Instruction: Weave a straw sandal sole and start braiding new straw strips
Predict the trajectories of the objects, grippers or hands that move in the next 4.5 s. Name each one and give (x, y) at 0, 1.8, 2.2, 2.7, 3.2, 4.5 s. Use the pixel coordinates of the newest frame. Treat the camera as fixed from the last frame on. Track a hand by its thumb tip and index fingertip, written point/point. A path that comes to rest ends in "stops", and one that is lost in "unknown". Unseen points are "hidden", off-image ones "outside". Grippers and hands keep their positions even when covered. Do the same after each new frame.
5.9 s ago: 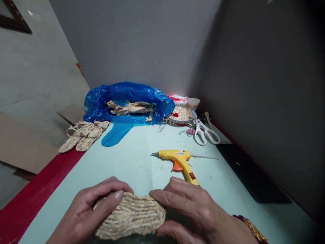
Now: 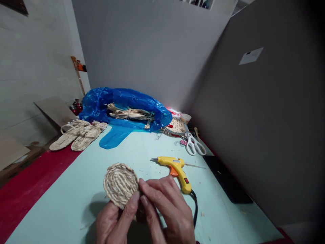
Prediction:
woven straw sandal sole with braided tail: (125, 190) hidden outside (106, 232) (105, 216) (116, 186)
right hand: (147, 197)/(136, 186) outside (184, 209)/(175, 198) (136, 221)/(129, 196) (149, 186)/(138, 171) (156, 147)/(158, 160)

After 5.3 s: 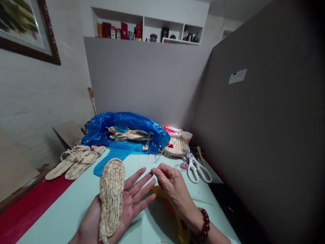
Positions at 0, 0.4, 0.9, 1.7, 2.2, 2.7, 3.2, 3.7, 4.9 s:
woven straw sandal sole with braided tail: (111, 197) (118, 199) (117, 199) (117, 204) (122, 205) (126, 206) (109, 206) (105, 211) outside
left hand: (123, 176)/(145, 169) (132, 186)/(150, 177) (134, 185)/(155, 178) (134, 186)/(158, 183) unknown
right hand: (154, 168)/(161, 183) (149, 175)/(145, 180) (153, 176)/(156, 184) (153, 174)/(150, 181) (133, 202)/(130, 204) (140, 186)/(133, 190) (189, 180)/(184, 177) outside (167, 185)/(162, 186)

